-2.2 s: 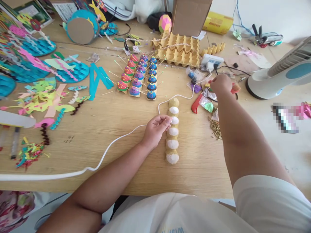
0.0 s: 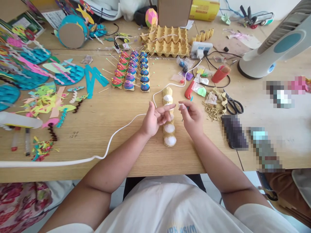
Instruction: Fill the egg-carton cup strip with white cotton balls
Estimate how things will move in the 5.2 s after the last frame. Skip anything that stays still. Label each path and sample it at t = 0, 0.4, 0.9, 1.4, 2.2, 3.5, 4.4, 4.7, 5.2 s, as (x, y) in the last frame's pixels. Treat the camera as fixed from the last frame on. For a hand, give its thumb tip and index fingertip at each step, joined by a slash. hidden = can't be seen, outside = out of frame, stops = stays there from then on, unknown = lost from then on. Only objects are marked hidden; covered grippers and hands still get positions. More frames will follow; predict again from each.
small white cotton piece: (182, 106) (174, 110) (181, 109) (174, 110) (174, 110) (179, 114) (176, 111) (174, 116) (174, 116)
thin blue-handled tool: (190, 104) (184, 108) (188, 105) (184, 108) (186, 108) (185, 109) (183, 107) (178, 109) (176, 108)
left hand: (150, 96)/(176, 107) (148, 96)/(169, 98) (148, 97)/(168, 99) (145, 95)/(167, 100) (148, 97)/(174, 111) (171, 110)/(168, 113) (177, 117)/(171, 108) (179, 120)/(169, 107) (178, 121)/(168, 104)
right hand: (180, 104)/(177, 104) (173, 111)/(170, 110) (180, 106)/(175, 105) (173, 111)/(171, 109) (175, 111)/(172, 110) (180, 107)/(179, 112) (181, 109)/(174, 112) (177, 113)/(170, 117) (176, 110)/(173, 116)

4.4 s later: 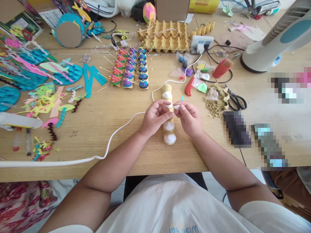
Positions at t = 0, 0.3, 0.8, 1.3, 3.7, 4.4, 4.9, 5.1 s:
small white cotton piece: (175, 107) (173, 113) (173, 113) (179, 107) hidden (178, 102) stops
thin blue-handled tool: (182, 104) (177, 105) (175, 105) (183, 107) hidden (186, 101) (185, 102) (183, 103)
left hand: (176, 114)/(169, 105) (178, 117)/(168, 104) (177, 118)/(166, 101) (175, 114)/(171, 109) (227, 88)/(221, 90) (158, 94)/(169, 98) (159, 97)/(165, 94) (160, 97)/(158, 96)
right hand: (180, 105)/(173, 109) (176, 109)/(169, 115) (175, 107)/(172, 113) (184, 98)/(178, 107) (174, 105)/(177, 105) (174, 103)/(180, 100) (177, 103)/(178, 97) (176, 103)/(177, 100)

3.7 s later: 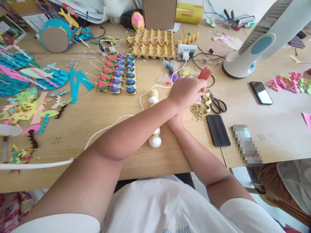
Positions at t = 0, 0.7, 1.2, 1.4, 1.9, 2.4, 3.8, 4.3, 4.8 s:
small white cotton piece: hidden (160, 106) (161, 105) (161, 106) (158, 114) (154, 117) stops
thin blue-handled tool: hidden (168, 105) (167, 107) (166, 107) (163, 106) (158, 109) (156, 110) (154, 112) (158, 106)
left hand: (205, 93)/(200, 95) (140, 99)/(153, 103) (141, 102)/(149, 99) (143, 102)/(143, 101) (159, 120)/(158, 111) (158, 120)/(155, 116) (155, 118)/(155, 117) (151, 116)/(151, 122) (152, 115)/(152, 120)
right hand: (160, 109)/(163, 109) (156, 107)/(164, 104) (159, 107)/(162, 101) (158, 108)/(161, 105) (157, 110)/(161, 116) (153, 115)/(155, 119) (156, 112)/(157, 123) (152, 113)/(160, 125) (153, 114)/(156, 118)

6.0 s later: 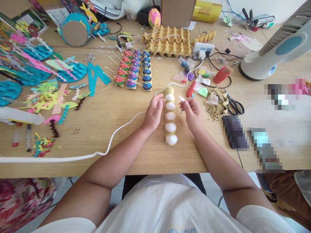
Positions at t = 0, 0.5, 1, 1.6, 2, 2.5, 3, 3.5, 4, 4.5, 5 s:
small white cotton piece: (182, 98) (180, 91) (176, 87) (175, 87) (173, 90) (173, 90) (173, 89) stops
thin blue-handled tool: (187, 100) (190, 86) (187, 83) (185, 81) (183, 82) (183, 85) (185, 83) (187, 83) (182, 86) hidden hidden
left hand: (161, 99)/(164, 96) (152, 91)/(158, 88) (159, 80)/(164, 82) (170, 83)/(169, 80) (169, 84)/(168, 82) (168, 85)/(167, 81) (170, 86)/(165, 82) (170, 85)/(164, 81) (173, 84)/(167, 80) stops
right hand: (184, 99)/(182, 105) (182, 82)/(180, 91) (177, 86)/(177, 90) (177, 85)/(178, 92) (174, 87)/(176, 93) (173, 88)/(177, 91) (175, 86)/(180, 88) (180, 82)/(177, 95) (177, 83)/(177, 93) stops

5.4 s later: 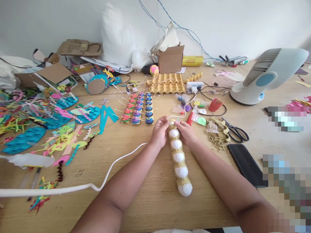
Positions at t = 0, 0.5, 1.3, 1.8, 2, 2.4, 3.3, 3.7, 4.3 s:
left hand: (172, 120)/(166, 118) (172, 120)/(166, 117) (173, 119)/(174, 121) (171, 119)/(174, 122) stops

